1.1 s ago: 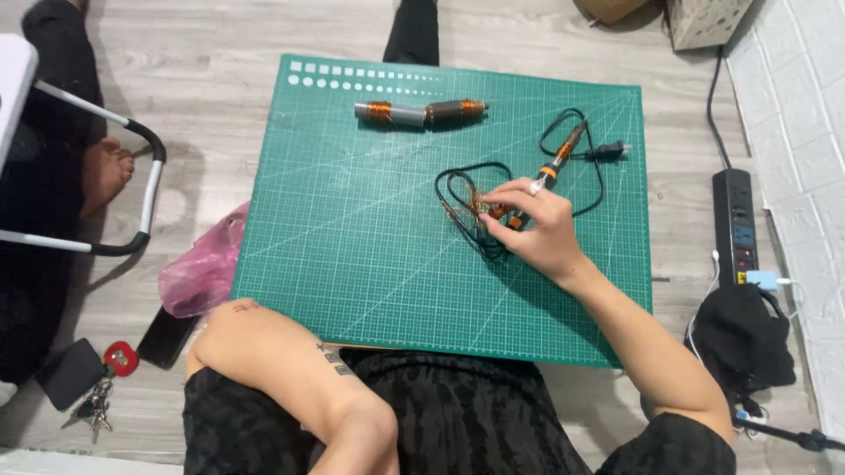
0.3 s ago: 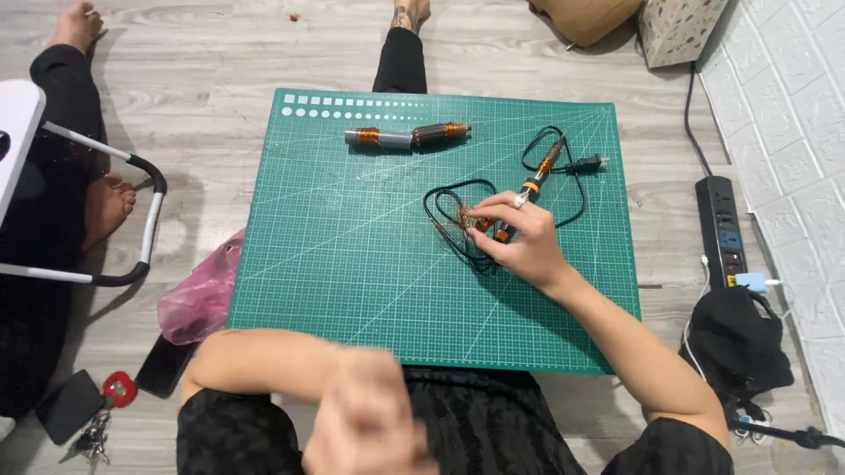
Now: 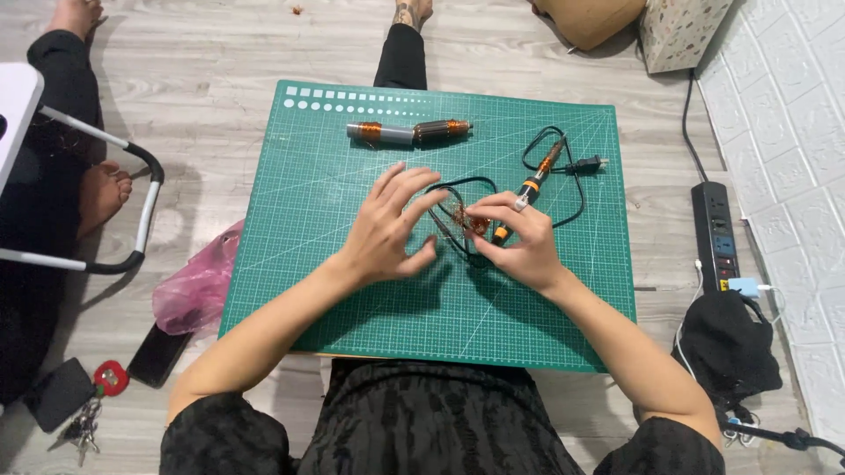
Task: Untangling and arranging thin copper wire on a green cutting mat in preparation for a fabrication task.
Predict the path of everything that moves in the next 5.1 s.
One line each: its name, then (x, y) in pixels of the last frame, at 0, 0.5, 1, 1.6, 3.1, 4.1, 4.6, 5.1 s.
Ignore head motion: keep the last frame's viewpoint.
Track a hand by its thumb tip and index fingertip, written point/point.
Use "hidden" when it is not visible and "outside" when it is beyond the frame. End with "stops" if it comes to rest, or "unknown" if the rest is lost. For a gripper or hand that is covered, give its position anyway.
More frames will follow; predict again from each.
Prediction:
tangled bundle of thin copper wire: (473, 223) (527, 189) (550, 180) (555, 170) (558, 155) (484, 179) (503, 180) (502, 186)
left hand: (435, 234)/(453, 191) (409, 187)/(404, 171) (366, 157)/(350, 183) (289, 106)/(279, 130) (382, 171)/(379, 172) (412, 198)/(411, 201) (366, 149)/(364, 163) (238, 105)/(238, 120)
right hand: (471, 230)/(468, 212) (516, 192)/(521, 179) (548, 178)/(548, 176) (546, 176)/(554, 176) (555, 166)/(546, 160) (548, 169)/(520, 171) (627, 145)/(597, 148) (643, 153)/(615, 151)

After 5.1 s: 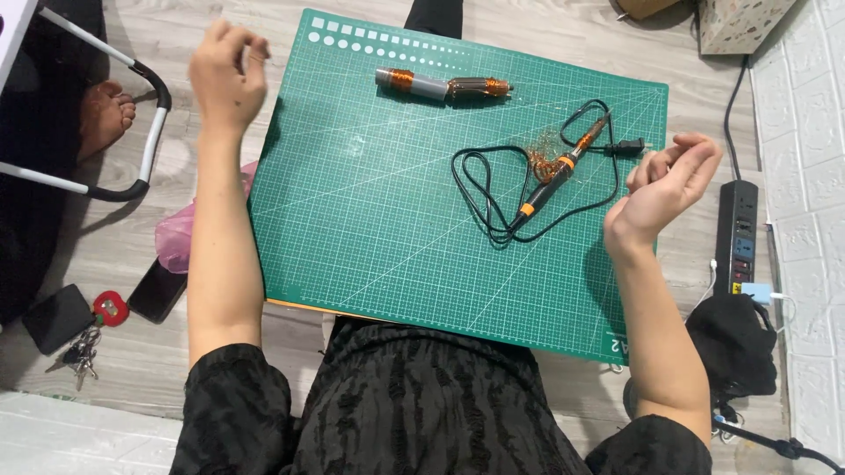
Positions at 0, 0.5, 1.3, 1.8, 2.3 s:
left hand: (261, 37)/(261, 56) (256, 32)/(255, 44) (478, 213)/(467, 209) (347, 78)/(350, 84) (245, 40)/(248, 52)
right hand: (712, 148)/(678, 141) (642, 137)/(656, 101) (481, 211)/(482, 205) (560, 178)/(553, 179) (579, 174)/(572, 179)

